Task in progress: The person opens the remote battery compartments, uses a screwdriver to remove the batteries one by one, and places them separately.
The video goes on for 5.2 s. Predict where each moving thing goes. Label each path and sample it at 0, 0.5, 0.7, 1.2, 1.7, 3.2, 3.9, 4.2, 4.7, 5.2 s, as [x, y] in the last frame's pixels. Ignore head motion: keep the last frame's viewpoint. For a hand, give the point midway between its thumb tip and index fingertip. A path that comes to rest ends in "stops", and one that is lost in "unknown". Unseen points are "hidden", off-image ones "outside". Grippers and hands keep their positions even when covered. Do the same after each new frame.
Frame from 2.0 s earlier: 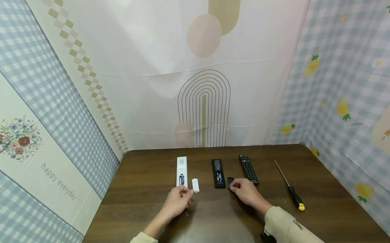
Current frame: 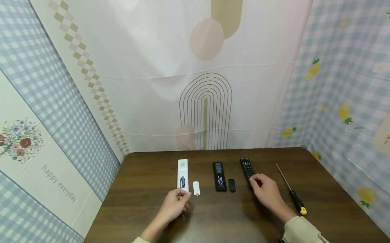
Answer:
black remote with white label: [249, 171] [249, 171] [249, 171] [249, 171] [255, 169] [247, 168] [218, 179] [214, 181] [212, 180] [207, 173]
left hand: [192, 195] [203, 194] [216, 187] [243, 173] [254, 169] [256, 166] [221, 170] [218, 173] [214, 174] [208, 169]
right hand: [251, 179] [260, 181] [264, 182] [268, 184] [269, 185] [264, 181] [263, 182] [260, 184] [259, 185] [254, 185]

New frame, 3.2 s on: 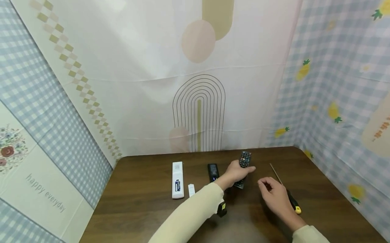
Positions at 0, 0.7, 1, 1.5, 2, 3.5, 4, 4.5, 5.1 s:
black remote with white label: [242, 169] [214, 182] [209, 184] [207, 183] [202, 177] [213, 188] [215, 190] stops
left hand: [250, 167] [216, 172] [213, 175] [210, 176] [203, 171] [215, 182] [216, 185] [219, 186] [219, 185]
right hand: [259, 182] [257, 183] [255, 184] [254, 185] [249, 186] [218, 189] stops

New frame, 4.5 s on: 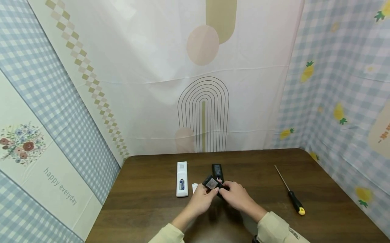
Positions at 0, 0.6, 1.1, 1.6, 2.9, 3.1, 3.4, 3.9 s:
black remote with white label: [218, 188] [218, 188] [214, 185] [211, 184] [203, 182] [210, 179] [229, 174] [249, 175]
black battery cover with white sticker: hidden hidden hidden [226, 190] [248, 187] [251, 189] [258, 190] [262, 189]
left hand: [222, 185] [222, 184] [216, 181] [214, 181] [206, 179] [213, 176] [229, 170] [248, 170]
right hand: [222, 189] [222, 189] [223, 185] [223, 188] [249, 182] [253, 184] [259, 185] [262, 184]

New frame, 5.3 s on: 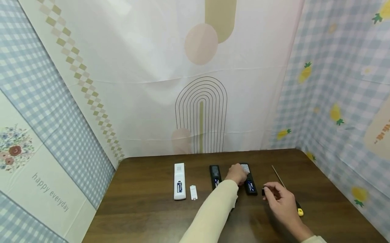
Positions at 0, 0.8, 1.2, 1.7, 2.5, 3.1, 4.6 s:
left hand: [248, 176] [231, 185] [204, 196] [199, 194] [195, 196] [195, 197] [190, 201]
right hand: [265, 187] [263, 182] [265, 183] [261, 187] [264, 198] [265, 195] [256, 201]

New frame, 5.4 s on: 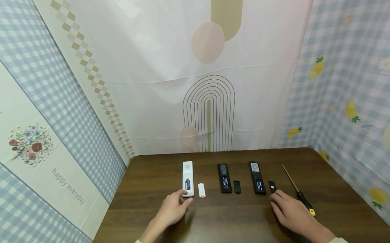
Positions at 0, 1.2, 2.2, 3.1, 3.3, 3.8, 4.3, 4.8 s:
black and yellow screwdriver: [299, 192] [299, 192] [299, 192] [298, 192] [297, 192] [285, 183] [259, 183] [249, 190]
left hand: [192, 196] [188, 174] [188, 173] [185, 172] [183, 174] [187, 175] [193, 177] [203, 176]
right hand: [271, 202] [277, 201] [282, 198] [299, 199] [300, 200] [290, 188] [264, 189] [254, 196]

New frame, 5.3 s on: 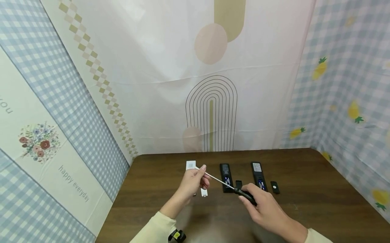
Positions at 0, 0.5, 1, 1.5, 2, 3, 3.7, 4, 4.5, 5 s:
black and yellow screwdriver: [235, 189] [232, 182] [231, 183] [231, 189] [231, 191] [249, 187] [256, 183] [257, 185] [259, 186] [260, 187]
white remote: [191, 167] [191, 167] [191, 167] [191, 167] [191, 167] [191, 167] [191, 167] [189, 177] stops
left hand: [210, 173] [206, 170] [204, 172] [205, 175] [207, 178] [188, 176] [191, 180] [192, 178] [193, 180] [193, 182]
right hand: [241, 195] [237, 184] [235, 188] [236, 196] [235, 197] [251, 193] [259, 190] [261, 191] [264, 194] [265, 194]

